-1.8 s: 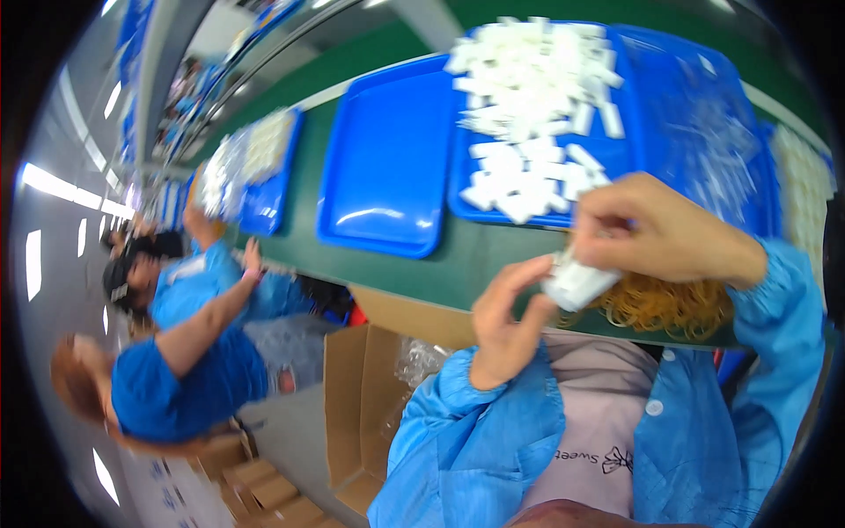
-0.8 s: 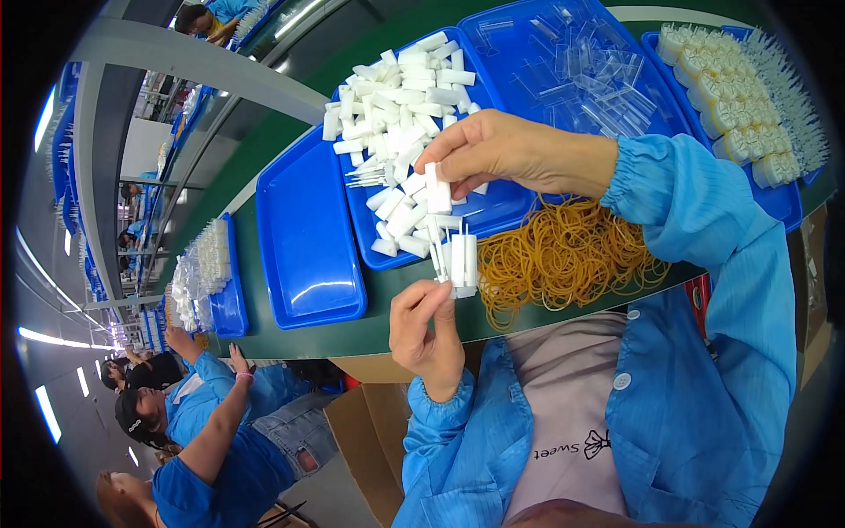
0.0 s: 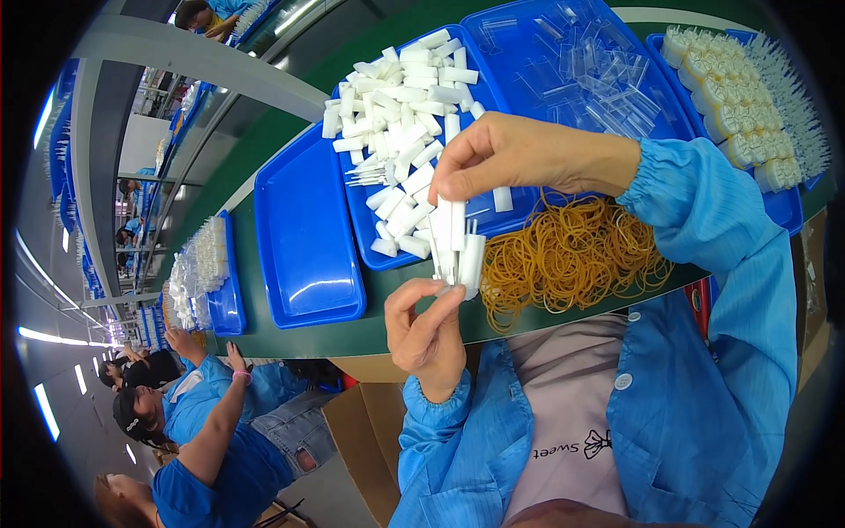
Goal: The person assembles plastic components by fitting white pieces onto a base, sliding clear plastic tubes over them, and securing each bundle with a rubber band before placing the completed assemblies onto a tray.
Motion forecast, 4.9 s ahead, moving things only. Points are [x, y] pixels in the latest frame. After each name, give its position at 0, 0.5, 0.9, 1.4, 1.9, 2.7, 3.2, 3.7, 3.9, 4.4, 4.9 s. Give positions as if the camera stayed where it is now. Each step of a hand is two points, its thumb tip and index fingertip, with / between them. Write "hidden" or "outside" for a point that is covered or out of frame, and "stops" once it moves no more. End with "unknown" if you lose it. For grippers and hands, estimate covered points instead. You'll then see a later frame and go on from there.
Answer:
white pronged base assembly: [459, 268] [451, 254] [438, 245] [474, 255] [479, 258] [484, 266] [417, 249] [455, 258] [453, 272] [442, 270] [441, 269]
white plastic piece: [452, 224] [439, 242] hidden hidden hidden hidden hidden hidden hidden hidden hidden
white plastic piece: [502, 198] [502, 198] [475, 189] [443, 179] [462, 206] hidden hidden hidden hidden hidden hidden
clear plastic tube: hidden hidden hidden hidden hidden hidden hidden [456, 200] [472, 214] [468, 236] [469, 241]
left hand: [455, 296]/[455, 289] [438, 279]/[422, 269] [427, 273]/[419, 264] [464, 284]/[464, 272] [467, 293]/[469, 277] [516, 294]/[431, 227] [399, 268]/[403, 225] [442, 286]/[417, 243] [450, 303]/[414, 262] [454, 291]/[419, 261] [451, 288]/[421, 271]
right hand: [444, 199]/[434, 201] [467, 196]/[462, 187] [491, 206]/[488, 203] [439, 155]/[445, 170] [451, 182]/[460, 189] [470, 267]/[466, 246] [546, 131]/[541, 125] [443, 196]/[445, 184] [449, 245]/[458, 228] [445, 257]/[461, 223] [448, 253]/[474, 222]

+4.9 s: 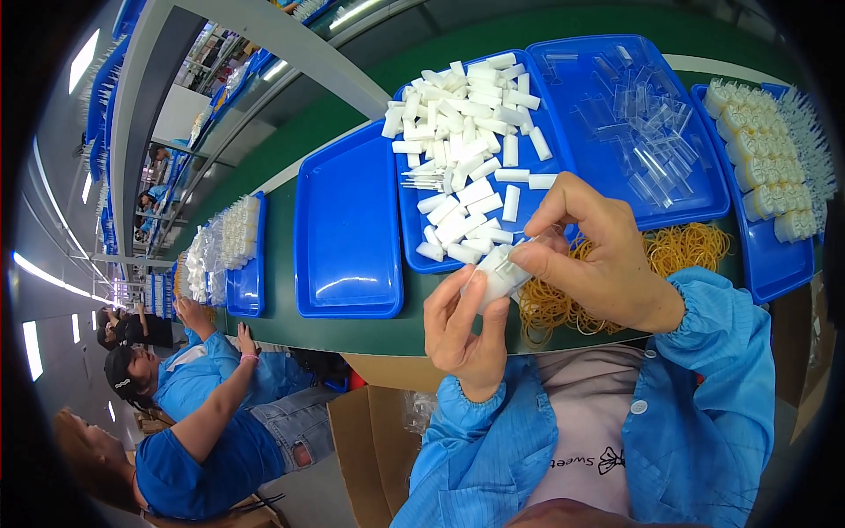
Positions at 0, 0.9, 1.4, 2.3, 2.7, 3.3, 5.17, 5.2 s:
white pronged base assembly: [500, 275] [516, 254] [534, 248] [550, 260] [528, 256] [529, 257] [561, 250] [565, 246]
clear plastic tube: [536, 249] [564, 221] [578, 227] [561, 259] hidden hidden hidden hidden
clear plastic tube: hidden hidden hidden hidden hidden [579, 159] [599, 216] [603, 217]
left hand: [502, 296]/[477, 275] [509, 280]/[463, 233] [503, 280]/[494, 234] [538, 299]/[514, 244] [517, 291]/[496, 238] [530, 289]/[491, 249] [543, 278]/[504, 234] [535, 278]/[497, 234]
right hand: [516, 258]/[542, 234] [583, 193]/[573, 190] [599, 212]/[601, 196] [587, 254]/[595, 245] [581, 126]/[581, 112] [591, 163]/[577, 156] [609, 216]/[610, 198] [612, 211]/[612, 195]

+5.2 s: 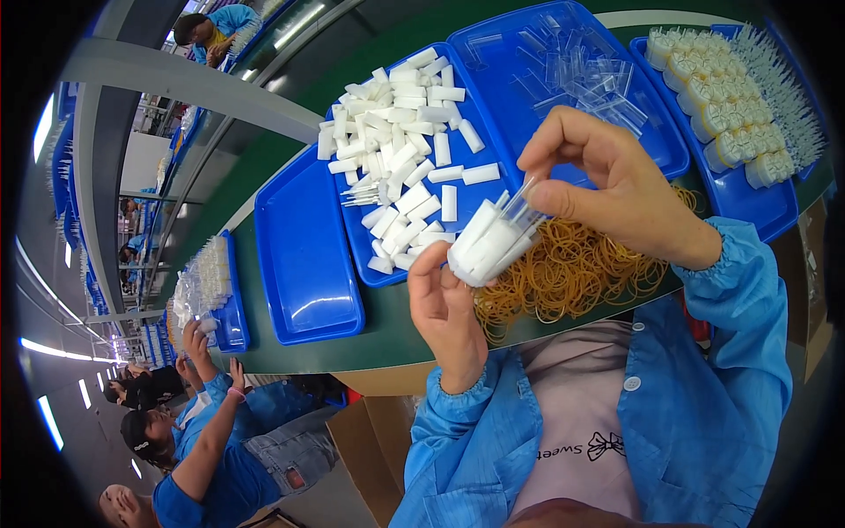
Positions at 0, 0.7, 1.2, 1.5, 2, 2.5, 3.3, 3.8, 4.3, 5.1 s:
white pronged base assembly: [490, 246] [521, 257] [476, 250] [480, 249] [503, 255] [504, 255] [532, 270] [538, 250] [509, 246] [535, 266]
clear plastic tube: [523, 209] [533, 257] hidden hidden hidden hidden hidden hidden hidden hidden
clear plastic tube: hidden hidden hidden hidden [550, 186] [556, 199] [566, 234] [573, 218] [558, 216] [549, 269]
left hand: [467, 283]/[426, 243] [518, 296]/[481, 257] [463, 286]/[435, 246] [466, 288]/[436, 245] [508, 290]/[458, 256] [507, 296]/[463, 260] [535, 300]/[512, 268] [530, 306]/[470, 256] [504, 283]/[458, 251] [533, 306]/[491, 273]
right hand: [530, 202]/[531, 182] [556, 262]/[558, 240] [559, 166]/[547, 129] [576, 164]/[554, 134] [566, 181]/[556, 145] [565, 176]/[562, 156] [561, 215]/[582, 212] [566, 191]/[582, 194] [584, 209]/[570, 186] [570, 263]/[569, 250]

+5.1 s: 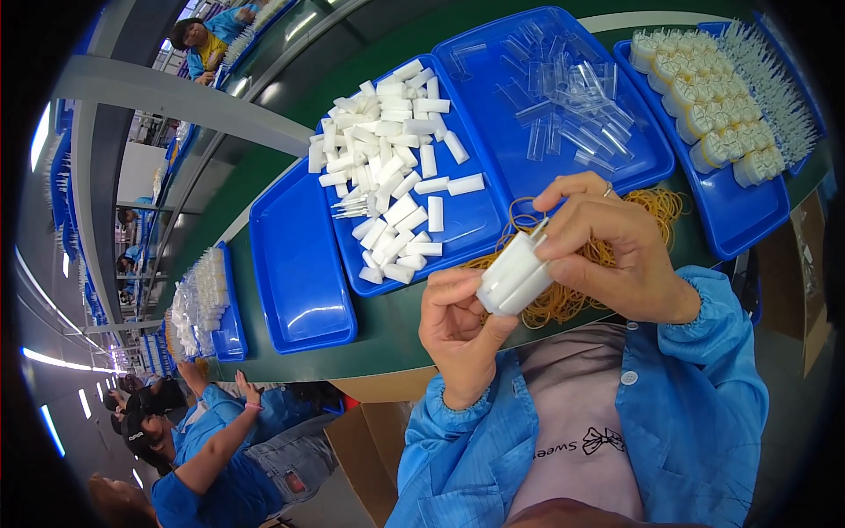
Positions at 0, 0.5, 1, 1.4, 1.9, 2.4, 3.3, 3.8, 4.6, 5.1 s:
white pronged base assembly: [515, 276] [479, 255] [470, 255] [481, 268] [482, 271] [495, 262] [484, 257] [489, 258] [494, 257] [474, 253]
clear plastic tube: hidden hidden [511, 134] [526, 208] [521, 215] [521, 226] [522, 216] [521, 231] [517, 222] [519, 247]
left hand: [516, 314]/[474, 284] [469, 290]/[434, 259] [469, 290]/[425, 263] [484, 303]/[435, 275] [494, 302]/[455, 287] [502, 298]/[482, 273] [488, 298]/[476, 263] [488, 302]/[478, 269] [483, 291]/[449, 255] [445, 288]/[415, 256]
right hand: [548, 273]/[546, 260] [538, 146]/[528, 122] [516, 141]/[512, 122] [526, 173]/[531, 182] [525, 170]/[527, 188] [519, 188]/[521, 203] [535, 208]/[516, 200] [535, 200]/[518, 220] [529, 202]/[523, 183] [535, 230]/[539, 219]

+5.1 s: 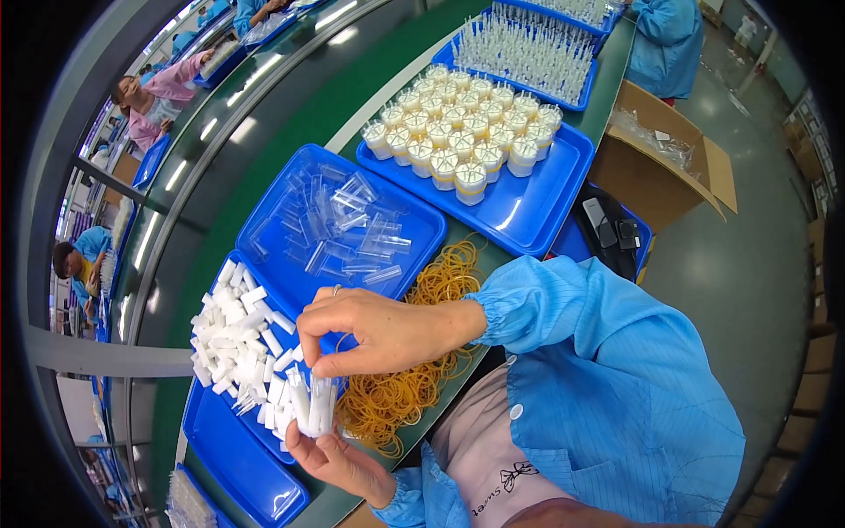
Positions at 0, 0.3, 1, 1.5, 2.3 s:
white pronged base assembly: [313, 405] [329, 422] [340, 433] [288, 425] [286, 450]
clear plastic tube: [322, 393] [333, 415] hidden hidden hidden
left hand: [316, 435]/[294, 421] [339, 442]/[304, 435] [354, 452]/[317, 445] [299, 458]/[283, 436] [294, 484]/[277, 459]
right hand: [324, 377]/[327, 365] [338, 408]/[339, 401] [349, 432]/[347, 420] [275, 391]/[266, 391] [283, 339]/[261, 333]

